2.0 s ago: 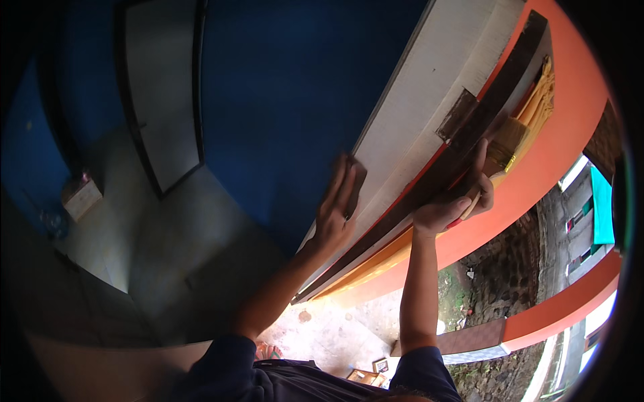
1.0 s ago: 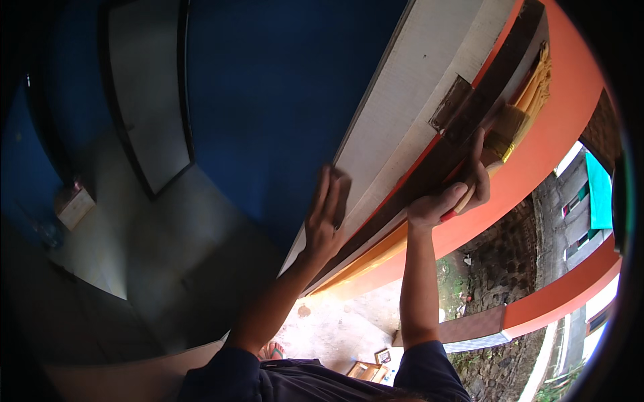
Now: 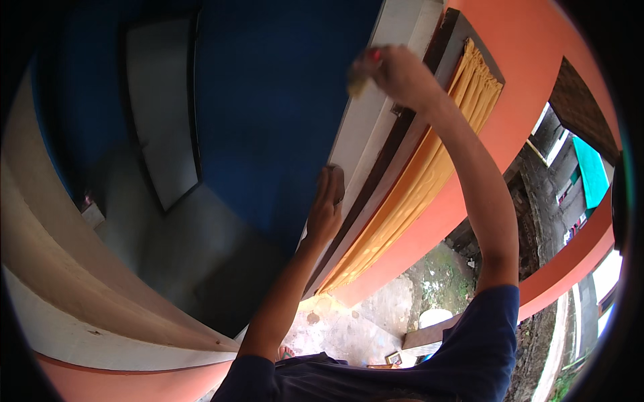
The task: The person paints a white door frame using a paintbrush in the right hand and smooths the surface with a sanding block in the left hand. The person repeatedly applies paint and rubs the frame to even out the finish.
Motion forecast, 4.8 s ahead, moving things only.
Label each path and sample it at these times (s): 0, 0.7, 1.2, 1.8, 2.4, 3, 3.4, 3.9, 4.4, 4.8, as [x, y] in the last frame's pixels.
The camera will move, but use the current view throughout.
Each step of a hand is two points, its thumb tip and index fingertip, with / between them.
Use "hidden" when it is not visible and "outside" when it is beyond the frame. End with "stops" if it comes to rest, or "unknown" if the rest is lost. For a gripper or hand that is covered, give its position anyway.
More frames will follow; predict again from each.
wooden paintbrush with red tip: [363, 70] [360, 75] [356, 134] [376, 144] [347, 205] [332, 245] [377, 192] [363, 213] [339, 255] [364, 277]
brown sandpaper block: [336, 184] [336, 181] [334, 182] [334, 185] [323, 202] [313, 224] [308, 235] [278, 274] [279, 286] [333, 251]
left hand: [337, 199]/[332, 170] [339, 198]/[338, 168] [336, 199]/[336, 170] [333, 203]/[333, 173] [325, 215]/[325, 191] [316, 234]/[315, 218] [312, 242]/[312, 225] [283, 282]/[280, 274] [284, 293]/[281, 287] [335, 262]/[339, 239]
right hand: [356, 65]/[362, 67] [366, 89]/[357, 79] [368, 153]/[359, 143] [382, 164]/[375, 153] [351, 227]/[344, 217] [333, 252]/[332, 245] [372, 208]/[373, 202] [368, 217]/[365, 211] [342, 255]/[342, 252] [371, 279]/[366, 278]

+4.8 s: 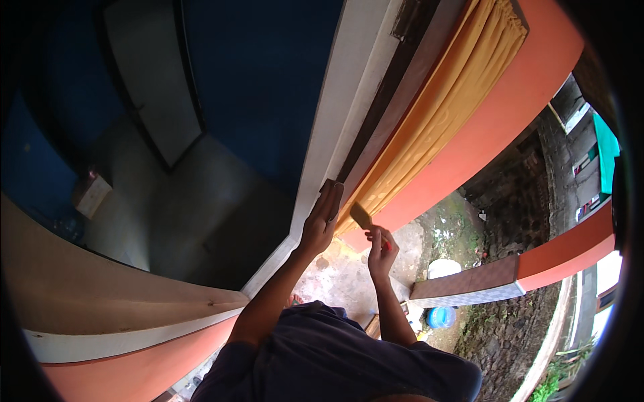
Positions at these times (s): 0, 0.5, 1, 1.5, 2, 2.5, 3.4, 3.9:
wooden paintbrush with red tip: [369, 227] [376, 251] [380, 268] [372, 301] [393, 317] [388, 315] [386, 315] [392, 309]
brown sandpaper block: [333, 198] [350, 170] [355, 173] [353, 179] [353, 177] [351, 179] [363, 163] [364, 158]
left hand: [336, 211]/[339, 185] [354, 179]/[355, 157] [363, 179]/[360, 156] [361, 184]/[359, 160] [365, 182]/[361, 158] [360, 186]/[359, 163] [371, 173]/[369, 149] [373, 169]/[368, 141]
right hand: [377, 230]/[372, 228] [390, 331]/[387, 335] [385, 258]/[381, 262] [375, 285]/[374, 292] [391, 316]/[387, 323] [387, 314]/[384, 321] [388, 311]/[387, 317] [389, 303]/[388, 311]

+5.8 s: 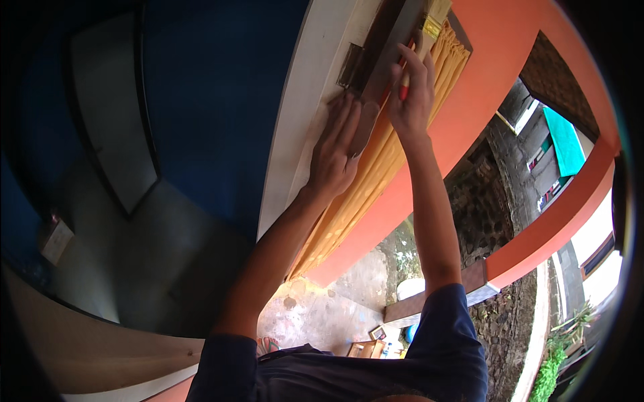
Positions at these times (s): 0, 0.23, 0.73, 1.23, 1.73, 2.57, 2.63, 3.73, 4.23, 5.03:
wooden paintbrush with red tip: [423, 44] [406, 39] [409, 41] [400, 60] [393, 87] [392, 92] [392, 91] [395, 93] stops
brown sandpaper block: [360, 125] [332, 169] [342, 152] [339, 154] [354, 123] [297, 228] [284, 245] [296, 172] [293, 168] [261, 210]
left hand: [349, 144]/[349, 108] [330, 181]/[330, 148] [342, 158]/[343, 129] [340, 162]/[338, 132] [352, 144]/[352, 115] [303, 234]/[303, 216] [290, 251]/[286, 233] [309, 181]/[287, 159] [308, 177]/[283, 154] [267, 208]/[256, 195]
right hand: [397, 68]/[403, 51] [376, 54]/[386, 38] [379, 56]/[391, 41] [365, 77]/[378, 62] [349, 111]/[366, 97] [357, 109]/[372, 94] [358, 108]/[373, 92] [361, 108]/[380, 94] [365, 109]/[384, 95] [367, 109]/[383, 95]

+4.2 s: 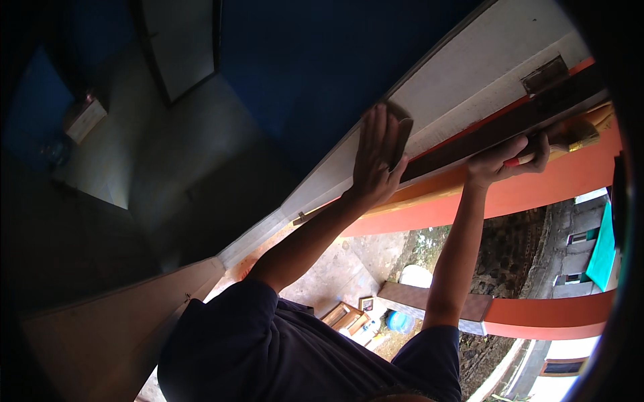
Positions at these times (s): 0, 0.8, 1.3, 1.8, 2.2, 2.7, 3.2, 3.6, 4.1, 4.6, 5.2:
wooden paintbrush with red tip: [555, 147] [556, 149] [556, 148] [558, 146] [562, 150] [569, 163] [566, 154] [588, 177] [591, 170] [583, 181] [560, 148]
brown sandpaper block: [394, 136] [330, 158] [334, 153] [333, 157] [402, 100] [488, 83] [403, 144] [386, 146] [430, 117] [391, 132] [426, 74]
left hand: [406, 154]/[391, 114] [339, 160]/[331, 139] [345, 160]/[337, 138] [349, 162]/[343, 139] [405, 115]/[397, 83] [487, 99]/[479, 56] [400, 156]/[407, 127] [389, 153]/[392, 125] [437, 136]/[416, 88] [398, 136]/[384, 108] [439, 80]/[424, 66]
right hand: [522, 137]/[542, 133] [522, 136]/[540, 132] [524, 138]/[545, 134] [520, 141]/[541, 136] [519, 155]/[546, 145] [515, 178]/[547, 167] [511, 160]/[549, 157] [519, 173]/[559, 185] [517, 174]/[562, 181] [525, 180]/[548, 183] [527, 153]/[549, 143]

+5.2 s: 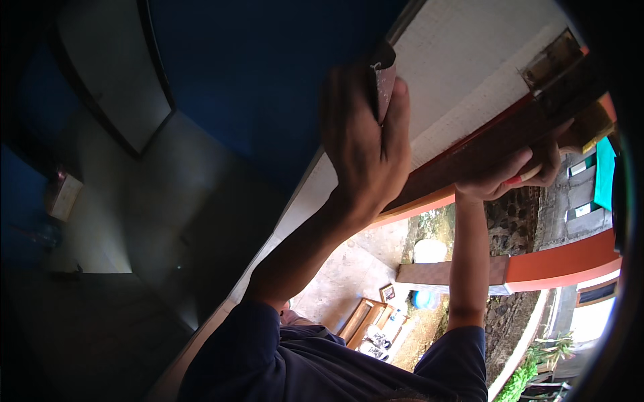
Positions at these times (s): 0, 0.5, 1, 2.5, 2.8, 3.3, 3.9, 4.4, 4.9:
wooden paintbrush with red tip: [567, 146] [559, 140] [560, 141] [553, 134] [553, 139] [553, 137] [553, 133] [552, 132] [555, 139]
brown sandpaper block: [382, 80] [360, 70] [313, 124] [360, 41] [330, 127] [333, 101] [373, 29] [367, 60] [328, 145]
left hand: [401, 86]/[377, 68] [386, 72]/[372, 55] [333, 140]/[329, 131] [384, 31]/[378, 30] [350, 102]/[344, 83] [351, 90]/[352, 78] [393, 29]/[388, 33] [392, 47]/[381, 44] [341, 142]/[333, 132]
right hand: [529, 162]/[553, 137] [515, 142]/[538, 132] [513, 139]/[535, 126] [504, 132]/[530, 119] [507, 136]/[531, 124] unknown

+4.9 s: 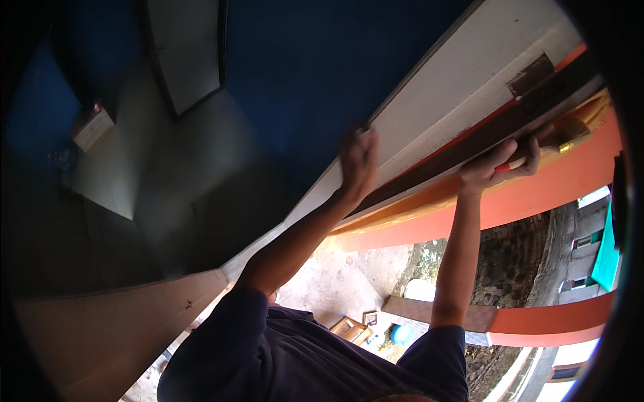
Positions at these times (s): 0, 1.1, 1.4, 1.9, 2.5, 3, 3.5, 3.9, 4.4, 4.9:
wooden paintbrush with red tip: [545, 149] [569, 159] [579, 160] [573, 158] [575, 166] [576, 165] [577, 164] [578, 164] stops
brown sandpaper block: [363, 135] [349, 172] [322, 185] [331, 179] [365, 157] [348, 164] [341, 163] [348, 165] [339, 174] [335, 176]
left hand: [375, 134]/[370, 126] [359, 174]/[347, 159] [335, 184]/[328, 172] [341, 181]/[335, 166] [374, 170]/[363, 142] [355, 170]/[351, 152] [351, 172]/[346, 152] [355, 170]/[351, 153] [342, 176]/[343, 163] [340, 178]/[338, 167]
right hand: [510, 138]/[532, 137] [497, 153]/[543, 157] [510, 163]/[545, 163] [508, 160]/[550, 164] [497, 173]/[551, 172] [506, 178]/[558, 181] [521, 181]/[560, 187] [498, 182]/[552, 174] [500, 173]/[556, 168] [502, 167]/[556, 168]

